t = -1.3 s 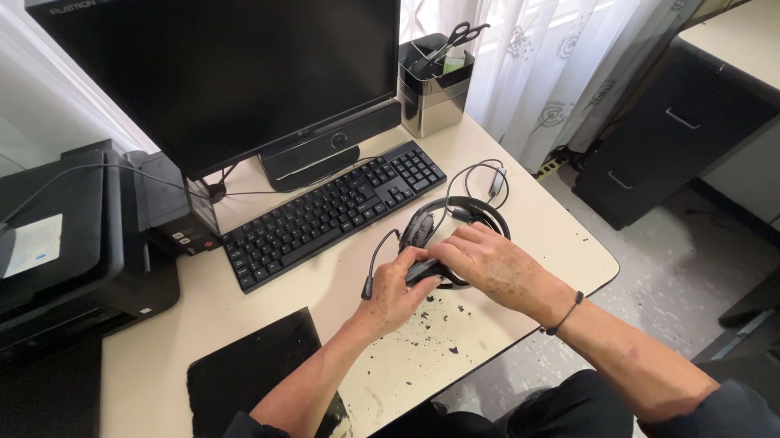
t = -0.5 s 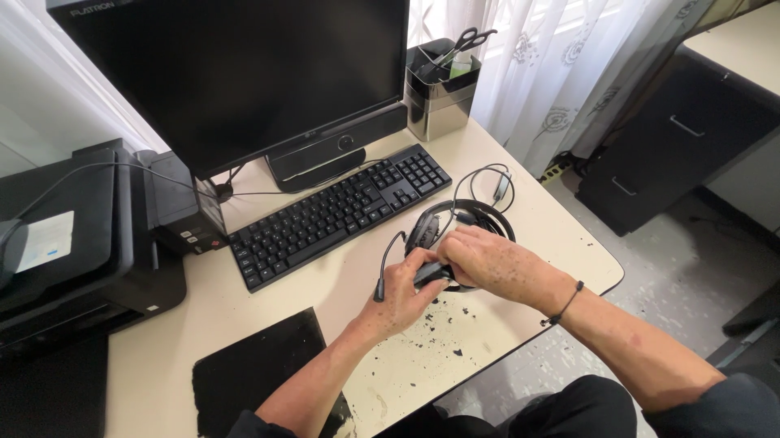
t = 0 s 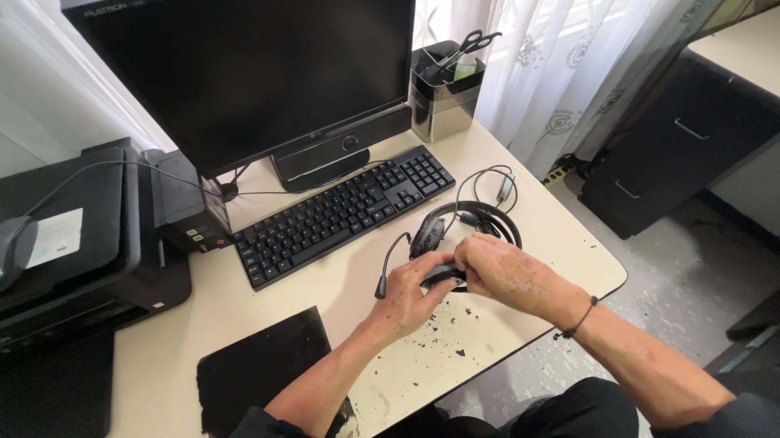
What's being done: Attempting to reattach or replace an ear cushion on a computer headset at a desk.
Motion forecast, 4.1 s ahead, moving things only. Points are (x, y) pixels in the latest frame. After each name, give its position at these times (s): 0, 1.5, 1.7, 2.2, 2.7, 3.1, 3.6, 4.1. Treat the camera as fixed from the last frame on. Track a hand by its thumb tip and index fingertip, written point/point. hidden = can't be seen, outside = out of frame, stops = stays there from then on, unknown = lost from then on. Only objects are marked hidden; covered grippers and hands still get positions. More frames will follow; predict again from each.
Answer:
black and grey headset with microphone: (456, 243) (459, 240) (456, 240) (447, 241) (441, 240) (437, 241) (440, 242) (443, 241)
left hand: (453, 282)/(456, 259) (452, 285)/(450, 266) (457, 289)/(447, 268) (453, 287)/(442, 271) (452, 289)/(439, 269) stops
right hand: (467, 268)/(466, 269) (471, 292)/(466, 277) (473, 268)/(466, 248) (456, 263)/(461, 264) (447, 271)/(457, 269) (450, 259)/(448, 252) (441, 261)/(439, 258) (441, 266)/(444, 268)

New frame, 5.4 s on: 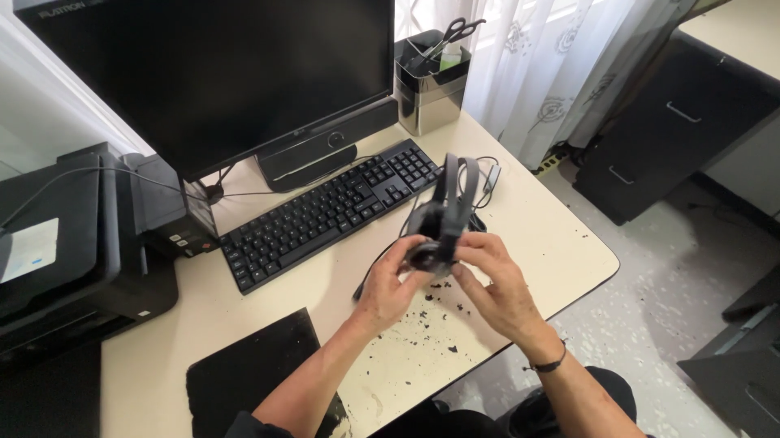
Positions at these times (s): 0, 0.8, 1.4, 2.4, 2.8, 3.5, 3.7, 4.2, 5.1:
black and grey headset with microphone: (444, 226) (434, 231) (454, 261) (452, 262) (475, 235) (443, 261) (445, 251) (448, 250) (459, 250)
left hand: (434, 273)/(432, 245) (426, 265)/(427, 232) (416, 260)/(420, 239) (415, 274)/(410, 251) (415, 260)/(414, 231) (407, 264)/(401, 227) (402, 263)/(395, 226) (418, 253)/(399, 219) (432, 266)/(413, 236)
right hand: (454, 267)/(445, 250) (446, 244)/(434, 229) (439, 252)/(419, 233) (417, 258)/(412, 251) (440, 267)/(421, 244) (429, 266)/(432, 241) (422, 253)/(441, 218) (411, 236)/(420, 228) (419, 245)/(428, 227)

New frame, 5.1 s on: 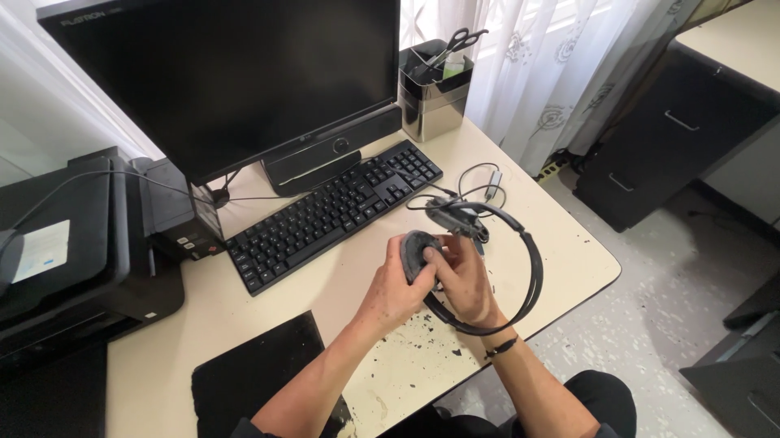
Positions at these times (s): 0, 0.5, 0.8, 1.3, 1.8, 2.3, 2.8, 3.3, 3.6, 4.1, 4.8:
black and grey headset with microphone: (463, 253) (458, 259) (463, 256) (459, 264) (451, 278) (435, 245) (443, 258) (446, 259) (428, 275) stops
left hand: (437, 268)/(418, 239) (446, 280)/(424, 242) (422, 242)/(415, 233) (402, 243)/(412, 219) (412, 260)/(407, 240) (385, 244)/(379, 223) (397, 255)/(390, 235) (406, 257)/(398, 235) (402, 247)/(393, 231) (394, 249)/(385, 229) (394, 253)/(388, 244)
right hand: (424, 248)/(432, 230) (424, 250)/(427, 253) (419, 255)/(411, 235) (428, 261)/(410, 260) (424, 275)/(409, 287) (446, 331)/(432, 327) (427, 309)/(437, 295) (439, 315)/(449, 294) (436, 268)/(440, 252) (409, 246)/(409, 229) (419, 248)/(422, 246)

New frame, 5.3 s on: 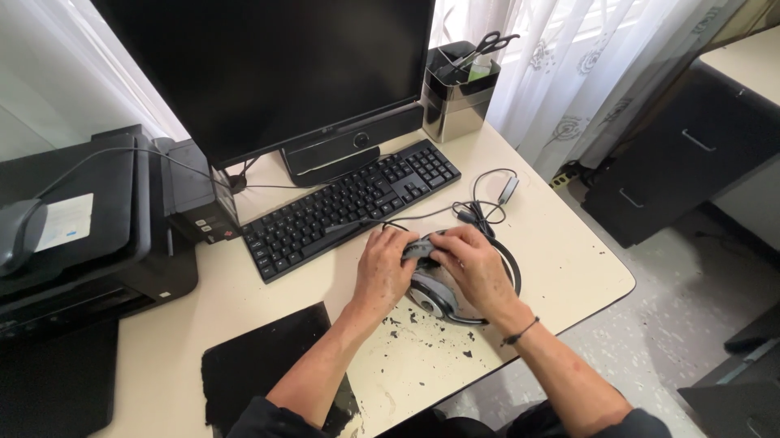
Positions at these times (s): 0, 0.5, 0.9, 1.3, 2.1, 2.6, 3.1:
left hand: (414, 258)/(418, 239) (414, 261)/(417, 243) (415, 260)/(414, 244) (414, 257)/(411, 243) (418, 261)/(415, 243) (424, 271)/(428, 228) (412, 272)/(428, 219)
right hand: (432, 253)/(432, 240) (435, 256)/(434, 259) (434, 253)/(438, 249) (425, 263)/(430, 239) (425, 260)/(433, 260) (435, 266)/(443, 257) (439, 277)/(433, 264)

